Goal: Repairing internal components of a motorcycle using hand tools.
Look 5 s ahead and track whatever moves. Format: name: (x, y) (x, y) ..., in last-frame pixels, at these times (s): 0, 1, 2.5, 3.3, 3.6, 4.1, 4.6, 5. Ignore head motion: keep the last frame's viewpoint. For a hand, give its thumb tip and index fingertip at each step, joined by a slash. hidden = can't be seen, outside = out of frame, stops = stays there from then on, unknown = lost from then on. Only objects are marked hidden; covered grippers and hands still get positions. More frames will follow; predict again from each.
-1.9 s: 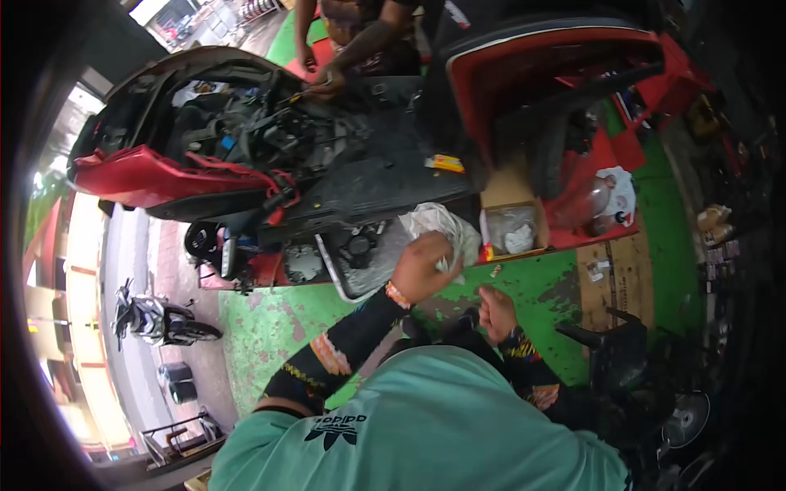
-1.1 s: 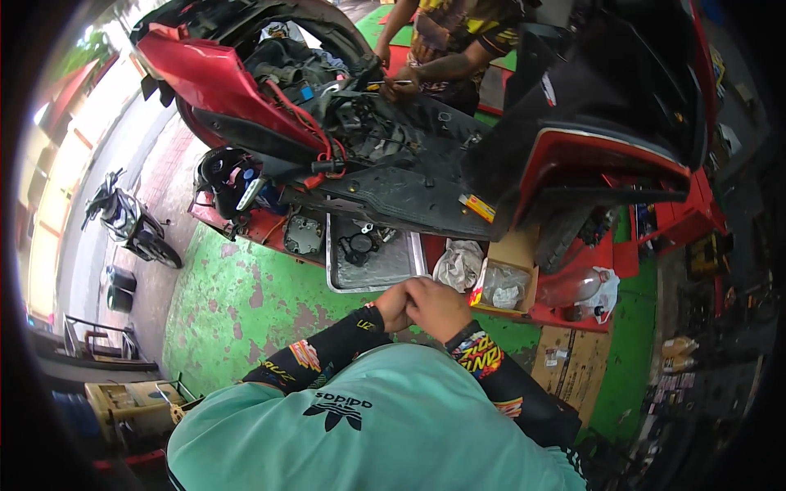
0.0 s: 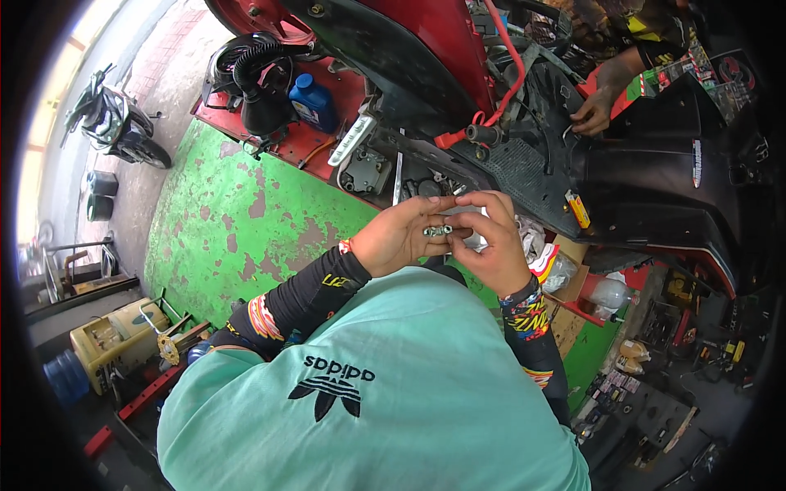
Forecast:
small silver nut: (446, 230) (551, 199) hidden hidden hidden hidden hidden hidden
small silver nut: (437, 231) (426, 218) hidden (400, 217) (440, 202) (441, 201) (433, 205) (427, 207)
small silver nut: (431, 231) (419, 221) hidden (395, 220) (436, 204) (436, 203) (427, 207) (421, 209)
left hand: (434, 198)/(465, 205) (416, 190)/(442, 188) unknown
right hand: (460, 236)/(459, 224) (545, 208)/(559, 196) (507, 66)/(500, 61) (512, 78)/(516, 73) (504, 87)/(508, 74) (505, 71)/(507, 66) (508, 60)/(501, 65) (512, 58)/(508, 62)

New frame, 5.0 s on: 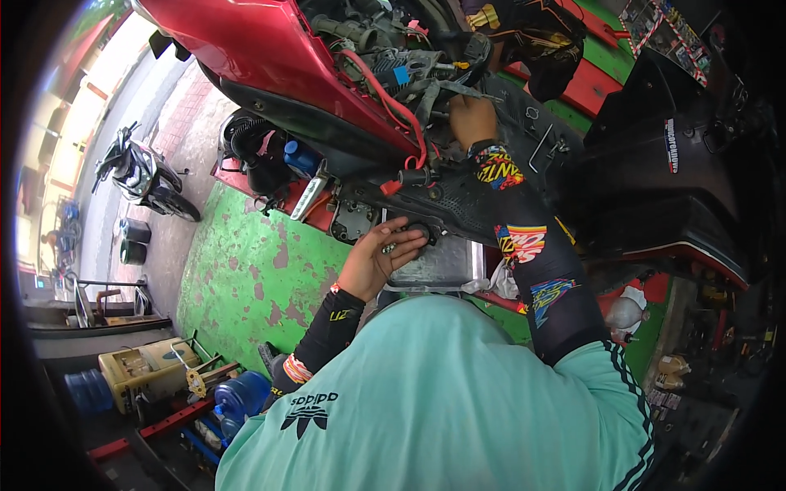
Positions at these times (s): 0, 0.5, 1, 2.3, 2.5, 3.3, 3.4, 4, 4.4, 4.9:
small silver nut: (391, 247) (390, 249) (389, 251) (469, 247) (495, 259) hidden hidden hidden hidden hidden
right hand: (455, 94)/(457, 98) (453, 98)/(456, 104) (457, 98)/(461, 99) (465, 262)/(467, 241) (490, 275)/(501, 246) (469, 92)/(474, 87) (459, 85)/(464, 78) (457, 76)/(461, 74) (454, 71)/(456, 75) (456, 72)/(456, 80)

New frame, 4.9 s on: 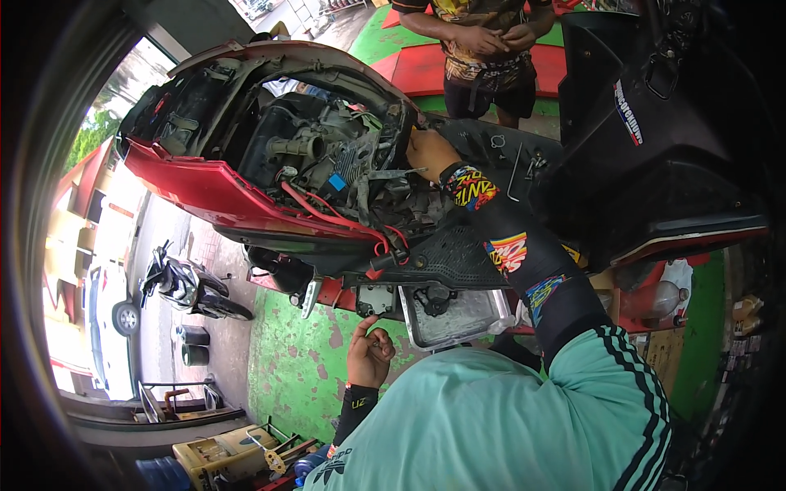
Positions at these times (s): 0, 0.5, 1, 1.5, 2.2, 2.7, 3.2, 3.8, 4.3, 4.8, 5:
left hand: (373, 339)/(373, 319) (372, 340)/(374, 319) (371, 340)/(372, 318) (370, 342)/(371, 321) (369, 339)/(371, 319) (371, 339)/(373, 319) (372, 336)/(373, 315) (372, 335)/(373, 315) (371, 332)/(373, 313) (385, 333)/(383, 310) (391, 326)/(389, 290)
right hand: (405, 140)/(411, 146) (406, 133)/(411, 146) (402, 146)/(404, 138) (412, 151)/(410, 141) (398, 146)/(406, 150) (402, 138)/(404, 149) (404, 135)/(408, 146) (408, 150)/(413, 144) (409, 156)/(412, 147) (422, 147)/(427, 136) (461, 192)/(464, 185)

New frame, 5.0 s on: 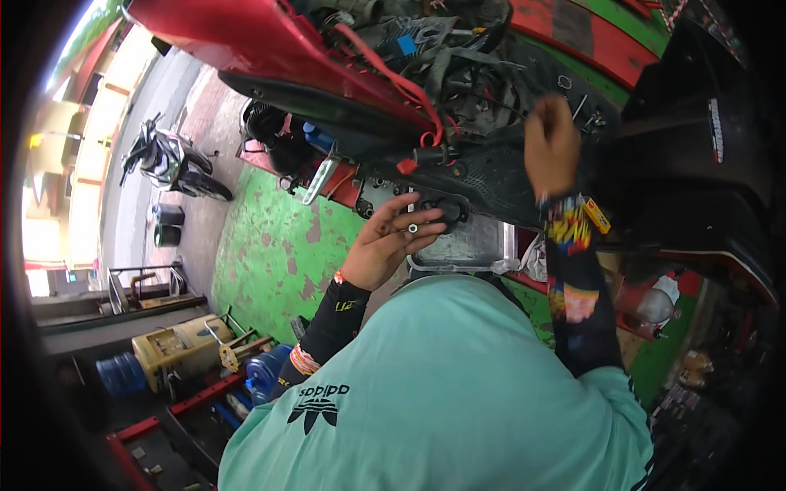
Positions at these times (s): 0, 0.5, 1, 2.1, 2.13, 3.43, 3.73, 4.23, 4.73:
small silver nut: (413, 228) (436, 234) (504, 127) (480, 95) (480, 95) hidden hidden hidden hidden
left hand: (408, 237)/(415, 194) (435, 243)/(448, 185) (416, 239)/(423, 190) unknown
right hand: (533, 114)/(537, 109) (451, 248)/(442, 227) (506, 137)/(506, 126) (483, 96)/(485, 88) (483, 96)/(485, 88) (493, 77)/(488, 103) (492, 89)/(495, 98) (493, 110)/(496, 100) (492, 111)/(497, 104)

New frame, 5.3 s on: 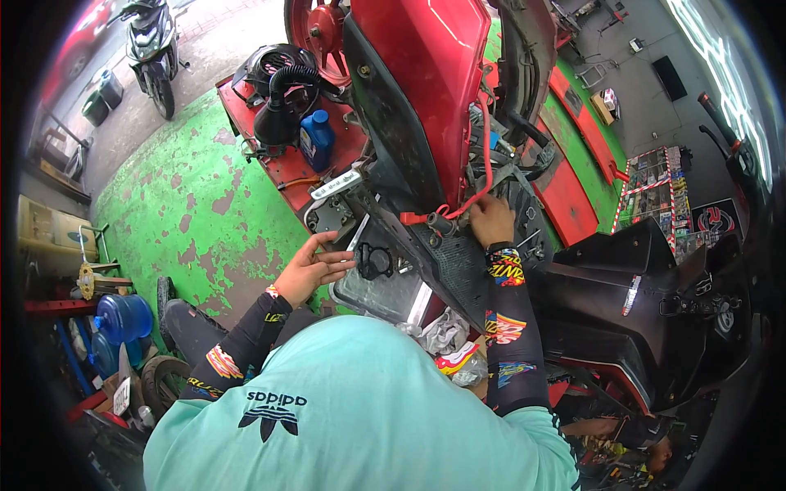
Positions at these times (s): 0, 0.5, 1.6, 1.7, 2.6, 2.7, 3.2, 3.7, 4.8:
silver cap nut: hidden hidden (404, 274) (408, 275) (528, 289) (531, 286) (530, 260) hidden hidden
left hand: (330, 265)/(338, 235) (330, 265)/(338, 234) (398, 245)/(428, 237) (405, 250)/(435, 238) (341, 236)/(370, 229) (339, 233)/(370, 226) (313, 234)/(342, 227) (287, 242)/(314, 232) (260, 260)/(269, 249)
right hand: (475, 205)/(481, 201) (487, 179)/(474, 191) (406, 287)/(416, 276) (408, 288)/(419, 276) (536, 301)/(526, 287) (540, 296)/(533, 282) (539, 269)/(533, 254) (507, 182)/(506, 179) (497, 184)/(501, 177)

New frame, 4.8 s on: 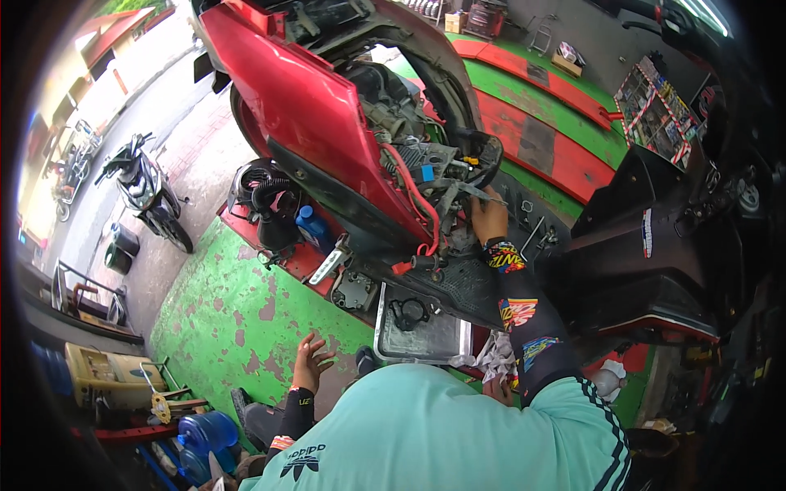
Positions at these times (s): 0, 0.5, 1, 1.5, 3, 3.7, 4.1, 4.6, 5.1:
left hand: (307, 347)/(314, 336) (321, 411)/(319, 409) (308, 388)/(312, 390) (306, 392)/(310, 394) (289, 378)/(292, 379) (284, 376)/(285, 376) (289, 376)/(288, 372) (294, 374)/(294, 372) (296, 373)/(296, 372)
right hand: (476, 198)/(477, 190) (473, 201)/(477, 199) (441, 204)/(446, 202) (448, 202)/(454, 201) (472, 204)/(475, 207) (466, 200)/(470, 195) (465, 195)/(467, 193) (466, 179)/(463, 189) (469, 181)/(466, 193)

